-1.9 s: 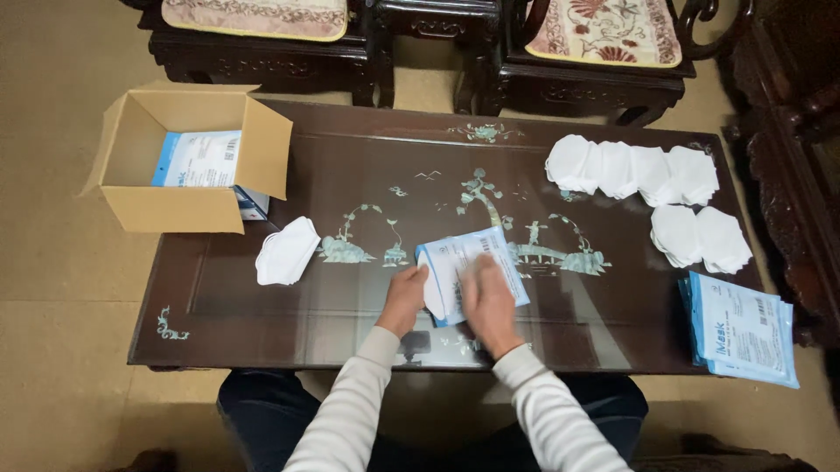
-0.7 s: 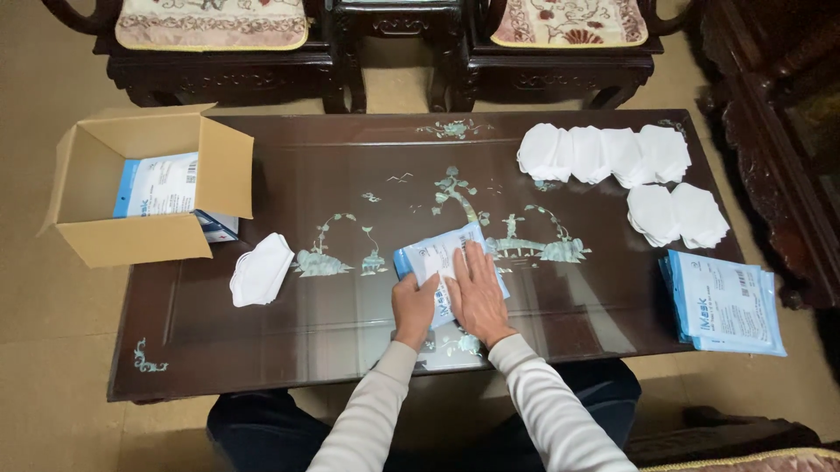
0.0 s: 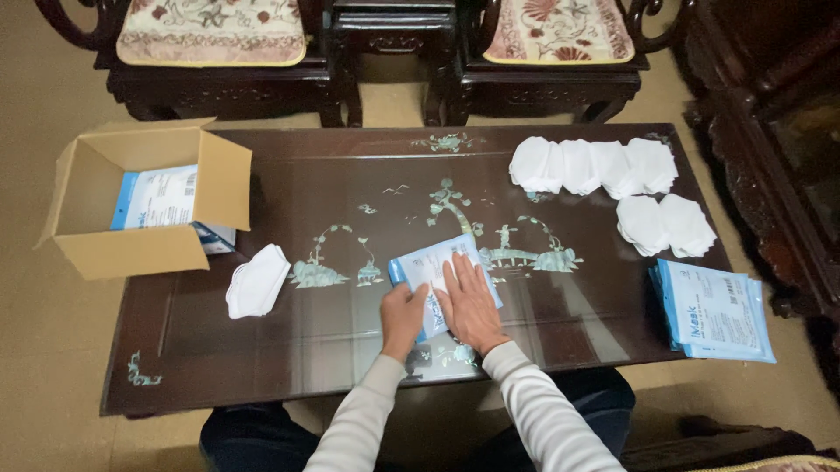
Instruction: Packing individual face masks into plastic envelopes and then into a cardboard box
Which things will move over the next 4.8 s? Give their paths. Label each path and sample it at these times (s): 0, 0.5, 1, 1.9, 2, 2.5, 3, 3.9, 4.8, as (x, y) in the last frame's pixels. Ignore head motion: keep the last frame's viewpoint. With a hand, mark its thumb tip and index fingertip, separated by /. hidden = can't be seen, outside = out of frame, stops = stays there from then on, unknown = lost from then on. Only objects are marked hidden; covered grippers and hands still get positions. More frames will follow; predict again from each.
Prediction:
blue and white plastic mask envelope: (445, 286) (496, 270) (527, 264) stops
white folded face mask: (257, 282) (257, 282) (257, 282) (257, 278) (258, 275) (391, 264) (400, 263) (405, 261) (404, 285)
left hand: (426, 291)/(420, 301) (373, 287)/(374, 281) (365, 282)/(367, 277) (265, 297)/(245, 299) (264, 294)/(253, 299) (381, 276)/(376, 273) (386, 276)/(386, 274) (399, 280)/(400, 278) (401, 274)/(398, 272)
right hand: (436, 290)/(444, 262) (488, 272)/(499, 248) (521, 267)/(529, 245) (519, 269)/(529, 246) (521, 267)/(530, 244) (518, 266)/(530, 245) (497, 265)/(504, 242) (415, 282)/(412, 280) (492, 264)/(508, 249)

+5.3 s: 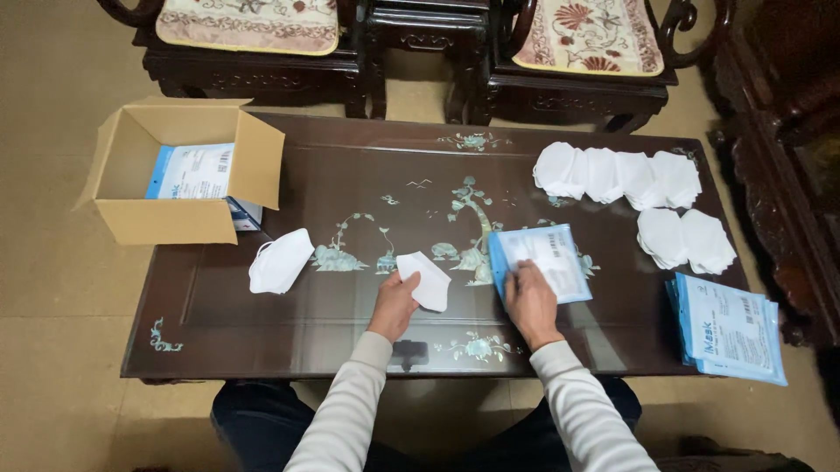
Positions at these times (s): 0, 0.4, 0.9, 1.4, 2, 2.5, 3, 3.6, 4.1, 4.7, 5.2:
blue and white plastic mask envelope: (539, 266) (480, 273) (458, 280) (461, 280) (460, 281) (459, 282) (527, 265) (552, 261) stops
white folded face mask: (281, 261) (281, 261) (281, 261) (281, 261) (281, 261) (281, 261) (281, 261) (281, 261) (284, 257) (412, 260) (425, 256)
left hand: (423, 269)/(421, 267) (437, 282)/(433, 280) (441, 259)/(436, 262) (456, 280)/(448, 282) (451, 278)/(447, 282) (432, 280)/(425, 287) (375, 275)/(376, 272) (349, 270)/(352, 268) (285, 276)/(248, 263) (391, 266)/(390, 269) (411, 263)/(412, 260)
right hand: (509, 274)/(514, 276) (463, 284)/(464, 284) (460, 279)/(471, 253) (461, 282)/(470, 253) (455, 283)/(463, 256) (452, 284)/(463, 256) (517, 265)/(528, 245) (543, 262)/(549, 242) (543, 260)/(551, 240) (545, 257)/(556, 240) (476, 253)/(479, 240)

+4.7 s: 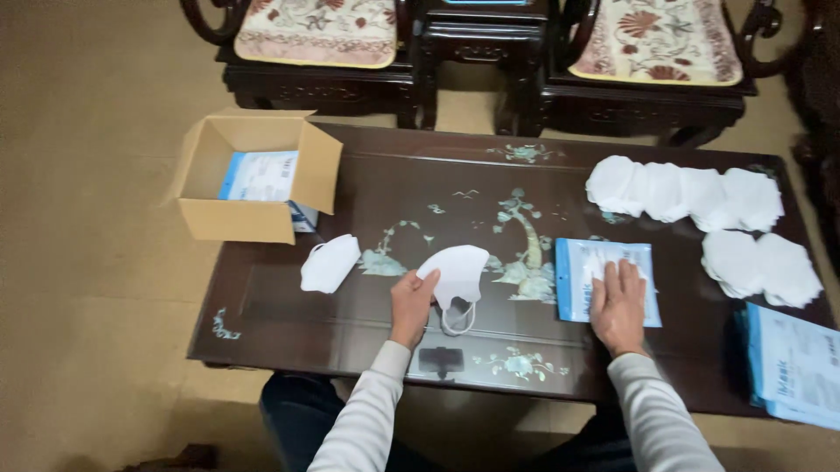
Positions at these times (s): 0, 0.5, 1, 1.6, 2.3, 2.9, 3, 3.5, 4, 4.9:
blue and white plastic mask envelope: (606, 282) (606, 282) (606, 282) (606, 282) (606, 282) (606, 282) (599, 282) (508, 294) stops
white folded face mask: (455, 273) (469, 270) (472, 267) (472, 290) (466, 291) (468, 296) (471, 296) (464, 295) hidden hidden
left hand: (435, 278)/(433, 280) (454, 276)/(456, 273) (467, 283)/(465, 283) (463, 293)/(466, 287) (465, 279)/(465, 280) (467, 284)/(464, 280) (469, 284)/(469, 283) (482, 283)/(479, 281) (496, 283)/(488, 281) (494, 292)/(488, 295)
right hand: (595, 280)/(609, 263) (522, 271)/(526, 259) (479, 284)/(478, 285) (488, 284)/(484, 279) (508, 272)/(512, 267) (570, 285)/(580, 284) (566, 286)/(572, 287) (494, 307)/(505, 292) (506, 293)/(520, 266) (500, 297)/(512, 268)

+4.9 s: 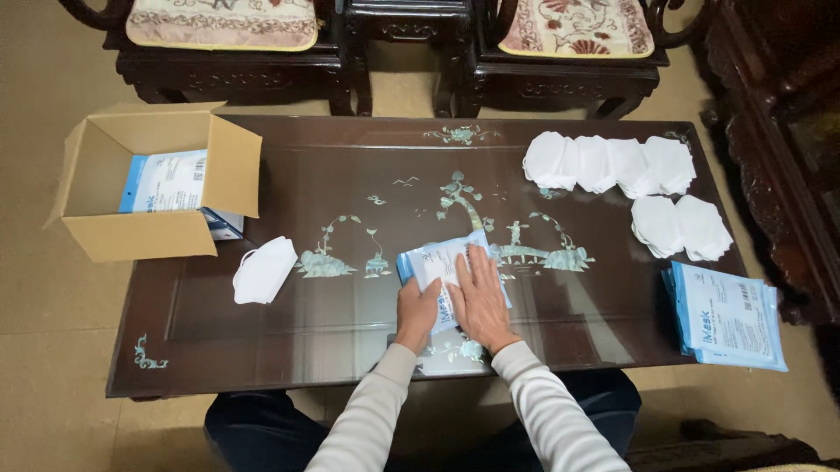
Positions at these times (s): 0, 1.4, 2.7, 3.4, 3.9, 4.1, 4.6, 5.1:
blue and white plastic mask envelope: (453, 282) (545, 263) stops
white folded face mask: (264, 270) (264, 270) (268, 269) (396, 281) (414, 264) (417, 256) (416, 262) (415, 277)
left hand: (442, 281)/(437, 284) (384, 279)/(382, 273) (270, 289)/(238, 277) (386, 279)/(382, 281) (402, 273)/(402, 271) (417, 275)/(411, 276) (415, 279)/(413, 279) (407, 265)/(409, 265)
right hand: (448, 286)/(458, 255) (539, 265)/(547, 243) (538, 266)/(546, 243) (534, 266)/(547, 246) (424, 273)/(432, 273) (423, 274)/(424, 281) (430, 277)/(424, 277) (428, 269)/(434, 263)

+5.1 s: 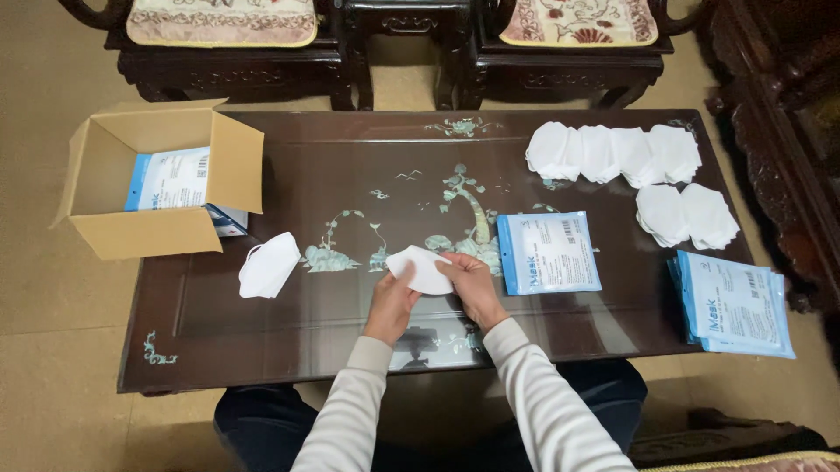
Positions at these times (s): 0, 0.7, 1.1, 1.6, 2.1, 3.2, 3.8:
blue and white plastic mask envelope: (549, 253) (547, 252) (509, 255) (458, 273) (455, 273) (457, 274) (547, 255)
white folded face mask: (421, 270) (419, 271) (438, 281) (418, 281) hidden hidden hidden
left hand: (413, 258)/(415, 258) (416, 265)/(414, 264) (432, 272)/(433, 272) (415, 270)/(417, 273) (451, 272)/(440, 274) (425, 270)/(415, 267) (390, 269)/(392, 262)
right hand: (433, 262)/(440, 256) (508, 261)/(528, 248) (491, 267)/(495, 268) (443, 281)/(449, 280) (459, 274)/(470, 243) (449, 278)/(456, 249) (541, 256)/(550, 234)

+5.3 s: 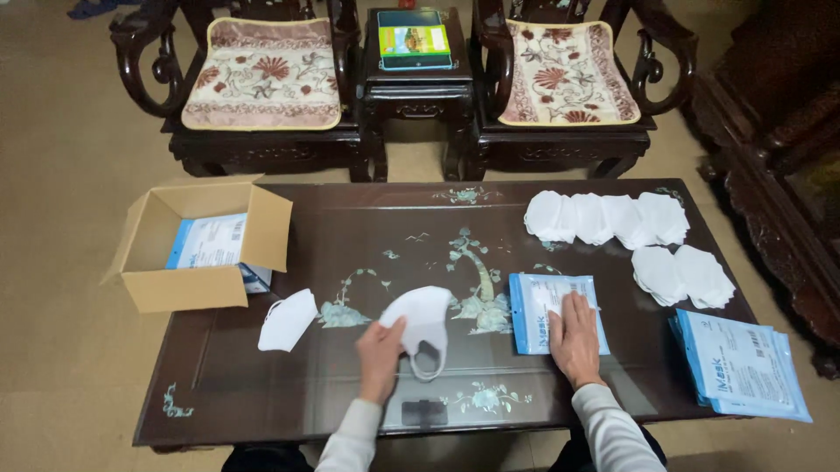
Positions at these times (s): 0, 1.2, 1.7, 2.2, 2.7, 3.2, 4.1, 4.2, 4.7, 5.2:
blue and white plastic mask envelope: (558, 313) (558, 313) (558, 313) (555, 312) (524, 313) (463, 327) stops
white folded face mask: (420, 319) (429, 308) (425, 325) (427, 326) (438, 332) (423, 333) hidden hidden hidden hidden
left hand: (404, 320)/(395, 336) (425, 326)/(424, 324) (418, 312)/(422, 313) (424, 316)/(423, 316) (433, 321)/(434, 319) (424, 325)/(423, 327) (456, 326)/(447, 330) (456, 324)/(450, 325) (453, 325)/(449, 330) (451, 324)/(446, 331)
right hand: (553, 316)/(567, 295) (436, 322)/(436, 325) (440, 320)/(445, 311) (515, 315)/(538, 298) (504, 324)/(509, 322) (436, 342)/(444, 338) (463, 330)/(471, 299) stops

